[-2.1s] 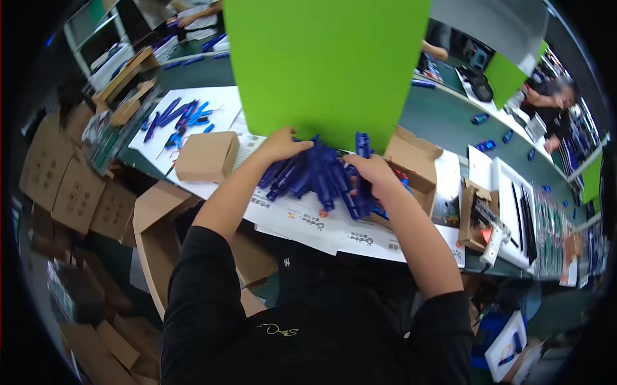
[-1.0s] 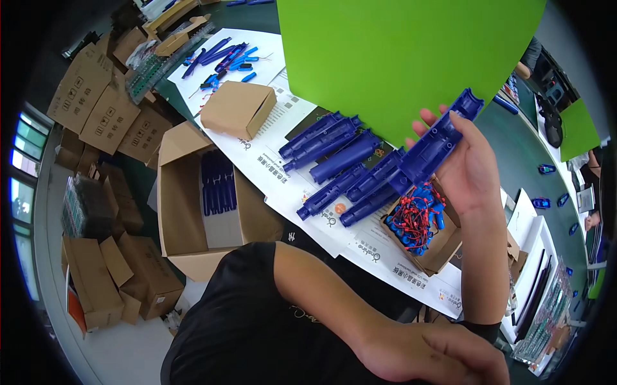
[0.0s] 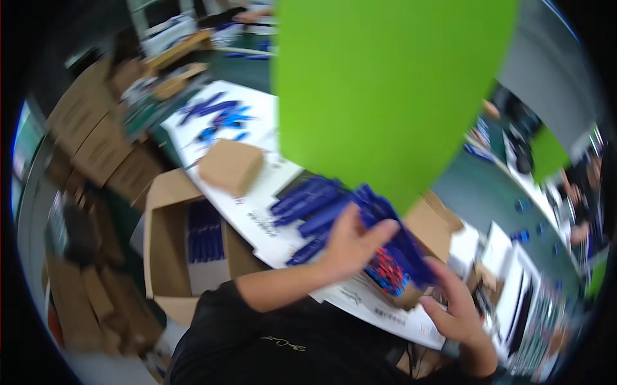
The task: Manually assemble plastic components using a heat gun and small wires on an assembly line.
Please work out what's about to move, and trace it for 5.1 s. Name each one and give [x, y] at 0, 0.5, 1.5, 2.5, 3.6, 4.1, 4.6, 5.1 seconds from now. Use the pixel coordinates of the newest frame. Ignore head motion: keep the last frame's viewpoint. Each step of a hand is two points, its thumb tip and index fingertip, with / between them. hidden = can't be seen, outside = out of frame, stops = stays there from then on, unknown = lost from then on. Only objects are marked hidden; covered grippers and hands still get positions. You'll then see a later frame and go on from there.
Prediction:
dark blue plastic shell: [400, 241] [397, 245] [379, 262] [388, 264] [396, 272] [397, 275] [395, 269] [399, 273]
white hot glue gun: [485, 306] [485, 306] [489, 321] [529, 326] [489, 289] [477, 291] [457, 311] [462, 307]
left hand: [393, 223]/[390, 206] [387, 250]/[404, 235] [377, 231]/[399, 241] [391, 235]/[408, 250] [397, 242]/[415, 253] [398, 247]/[414, 261] [395, 239]/[411, 250] [399, 247]/[413, 257]
right hand: [422, 303]/[428, 267] outside/[511, 378] [478, 339]/[475, 349] [507, 357]/[522, 340] [465, 353]/[470, 325] [447, 346]/[452, 317] [434, 359]/[430, 343] [436, 355]/[441, 336]

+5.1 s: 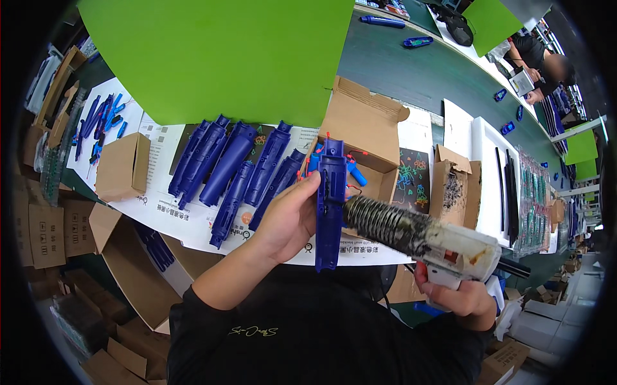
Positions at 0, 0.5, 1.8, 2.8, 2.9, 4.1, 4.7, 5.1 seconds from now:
dark blue plastic shell: [330, 204] [339, 211] [324, 216] [266, 214] [267, 216] [296, 221] [301, 231] [308, 226]
white hot glue gun: [434, 241] [447, 229] [452, 231] [473, 208] stops
blue battery with red wires: hidden hidden hidden hidden hidden [371, 215] [331, 236] [330, 238]
left hand: [313, 173]/[341, 176] [328, 181]/[353, 188] [304, 182]/[333, 184] [240, 186]/[277, 182] [243, 186]/[281, 183] [285, 187]/[318, 196] [331, 240]/[329, 211] [297, 190]/[332, 197]
right hand: [425, 289]/[422, 265] [432, 282]/[429, 259] [454, 286]/[465, 223] [414, 180]/[416, 180] [393, 177]/[398, 176] [369, 223]/[371, 202] [346, 238]/[342, 214] [345, 229]/[348, 210]

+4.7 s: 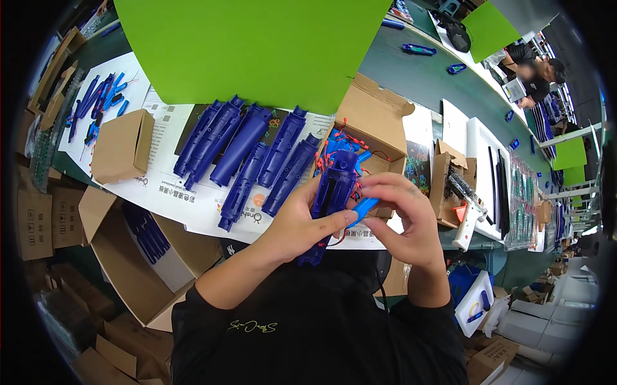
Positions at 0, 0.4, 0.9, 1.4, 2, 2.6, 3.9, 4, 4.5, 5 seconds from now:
dark blue plastic shell: [330, 207] [333, 204] [339, 205] [344, 210] [305, 192] [312, 112] [421, 52] [446, 62] stops
dark blue plastic shell: [281, 147] [281, 147] [281, 147] [281, 147] [281, 147] [281, 147] [281, 147] [288, 130] [283, 131] [322, 171]
white hot glue gun: [469, 202] [469, 202] [469, 202] [469, 202] [469, 202] [469, 202] [469, 202] [469, 203] [467, 207] [482, 194]
blue battery with red wires: [362, 211] [360, 213] [347, 206] [345, 206] [308, 188] [318, 91] [416, 55] [435, 61] stops
left hand: [357, 217]/[351, 191] [321, 169]/[352, 179] [328, 172]/[358, 178] [332, 175]/[359, 185] [334, 198]/[333, 165] [342, 77]/[339, 61] [285, 162]/[279, 145] [286, 150]/[273, 134] [305, 136]/[297, 136] [339, 176]/[333, 176]
right hand: [369, 216]/[369, 191] [369, 207]/[371, 189] [350, 209]/[355, 192] [348, 206]/[351, 187] [425, 208]/[421, 189] [416, 232]/[409, 232] [413, 63]/[412, 68] [430, 63]/[427, 63] [474, 231]/[469, 243] [475, 224]/[480, 223]

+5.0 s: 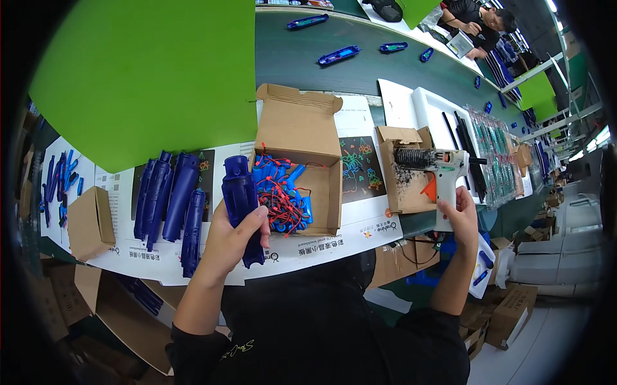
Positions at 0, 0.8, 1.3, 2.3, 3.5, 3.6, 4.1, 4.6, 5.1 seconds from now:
dark blue plastic shell: [243, 210] [291, 209] [296, 209] [295, 209] [298, 211] [297, 208] [218, 210] [237, 212] [252, 224]
white hot glue gun: [441, 168] [458, 199] [411, 204] [401, 228] [407, 207] [408, 206] [441, 192] [434, 191] [434, 191]
left hand: [264, 208]/[261, 208] [273, 175]/[310, 187] [282, 175]/[315, 197] [280, 173]/[312, 203] [288, 183]/[309, 195] [285, 181]/[308, 192] [184, 183]/[224, 180] [203, 185]/[249, 187] [232, 197]/[270, 204]
right hand: [441, 201]/[447, 198] [456, 258]/[446, 214] [407, 260]/[392, 233] [404, 274]/[395, 260] [416, 254]/[400, 213] [421, 253]/[407, 207] [452, 203]/[443, 210] [365, 190]/[365, 188] [345, 182]/[347, 171]

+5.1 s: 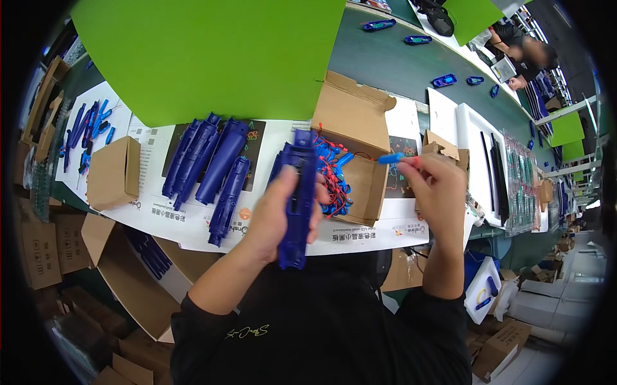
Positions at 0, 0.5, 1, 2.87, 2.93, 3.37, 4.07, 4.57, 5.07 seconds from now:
dark blue plastic shell: [298, 200] [335, 196] [349, 213] [381, 59] [376, 58] [429, 72] stops
dark blue plastic shell: [278, 168] [278, 168] [278, 168] [279, 184] [278, 182] [256, 166] [343, 186] [332, 181] [350, 185]
white hot glue gun: [467, 206] [467, 206] [467, 206] [467, 206] [467, 206] [467, 206] [475, 203] [515, 218] [475, 206]
blue battery with red wires: [390, 159] [365, 199] [361, 220] [381, 58] [382, 58] [390, 60] [432, 73] stops
left hand: [291, 166]/[325, 182] [363, 206]/[354, 185] [337, 179]/[366, 210] [280, 210]/[260, 196] [278, 207]/[259, 196] [256, 204]/[255, 185] [320, 194]/[346, 205] [311, 190]/[341, 200] [331, 195]/[350, 206]
right hand: [397, 177]/[401, 167] [397, 212]/[394, 188] [371, 216]/[373, 199] [394, 57]/[390, 58] [388, 61]/[384, 63] [511, 109]/[501, 109] [466, 222]/[469, 220] [502, 234]/[505, 216] [464, 255]/[455, 221]

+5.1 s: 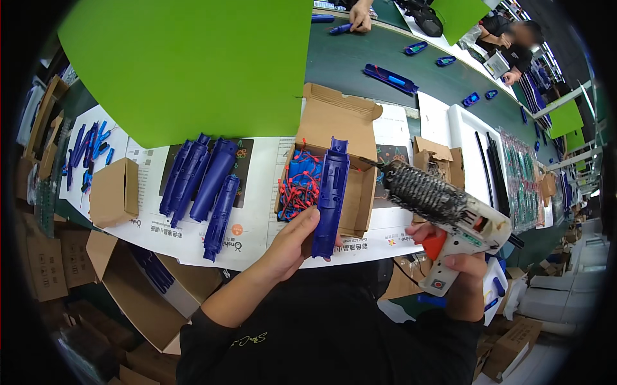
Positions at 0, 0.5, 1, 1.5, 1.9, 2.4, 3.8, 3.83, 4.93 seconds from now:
dark blue plastic shell: [330, 198] [333, 199] [327, 194] [336, 201] [330, 196] [336, 205] [264, 182] [267, 183] [311, 195]
white hot glue gun: [455, 212] [429, 211] [421, 233] [431, 217] [422, 237] [431, 214] [460, 200] stops
left hand: [314, 209]/[335, 218] [317, 209]/[340, 215] [313, 204]/[333, 210] [322, 214]/[338, 218] [318, 210]/[334, 213] [324, 219]/[338, 218] [238, 196]/[274, 193] [242, 197]/[278, 194] [288, 208]/[316, 215]
right hand: [451, 261]/[439, 226] [424, 256]/[414, 233] [419, 272]/[409, 256] [425, 259]/[417, 237] [421, 273]/[414, 256] [430, 253]/[422, 221] [451, 227]/[445, 235] [426, 218]/[420, 218] [363, 203]/[361, 167]

